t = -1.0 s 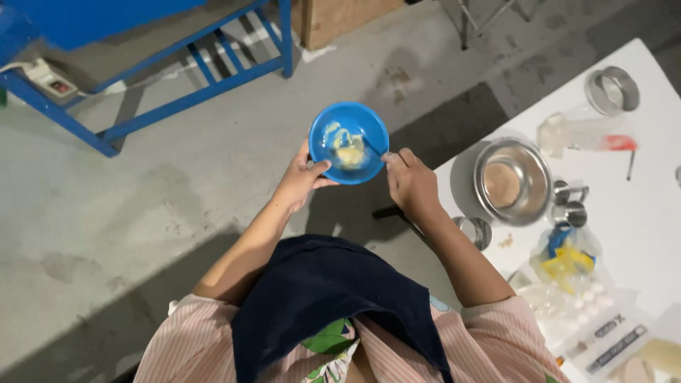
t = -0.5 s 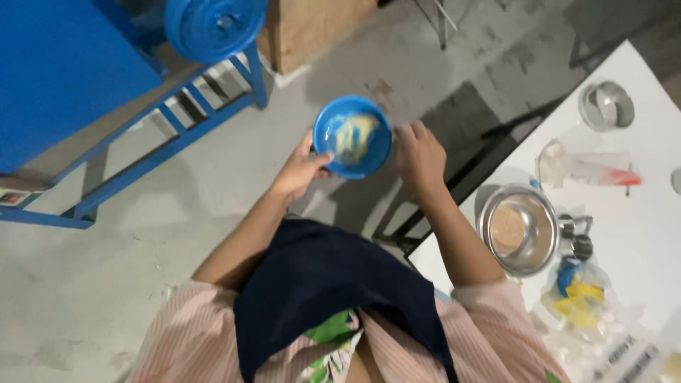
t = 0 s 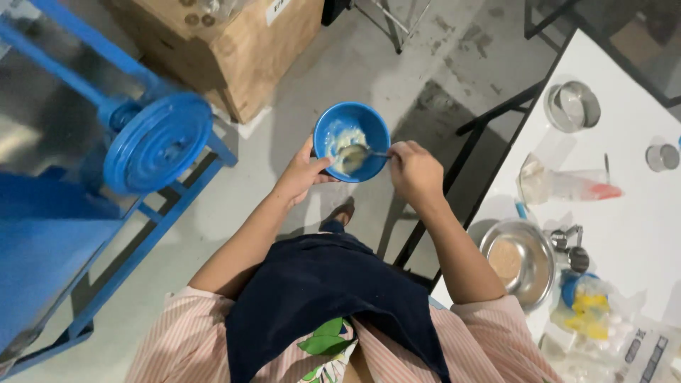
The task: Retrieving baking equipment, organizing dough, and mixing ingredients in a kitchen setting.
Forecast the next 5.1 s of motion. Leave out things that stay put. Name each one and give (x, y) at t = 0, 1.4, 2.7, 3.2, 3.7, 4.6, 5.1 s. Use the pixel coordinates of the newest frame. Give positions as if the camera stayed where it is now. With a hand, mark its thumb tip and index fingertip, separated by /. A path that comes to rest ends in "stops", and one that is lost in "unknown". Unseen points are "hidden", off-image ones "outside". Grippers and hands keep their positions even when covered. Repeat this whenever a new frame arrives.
blue plastic bowl: (351, 141) outside outside outside outside outside outside
metal spoon: (369, 154) outside outside outside outside outside outside
blue silicone pastry brush: hidden (678, 143) (678, 143) (678, 143) (678, 143) (643, 151) outside
left hand: (331, 160)/(324, 130) outside outside outside outside outside outside
right hand: (391, 155)/(389, 151) outside outside outside outside (652, 163)/(646, 165) outside

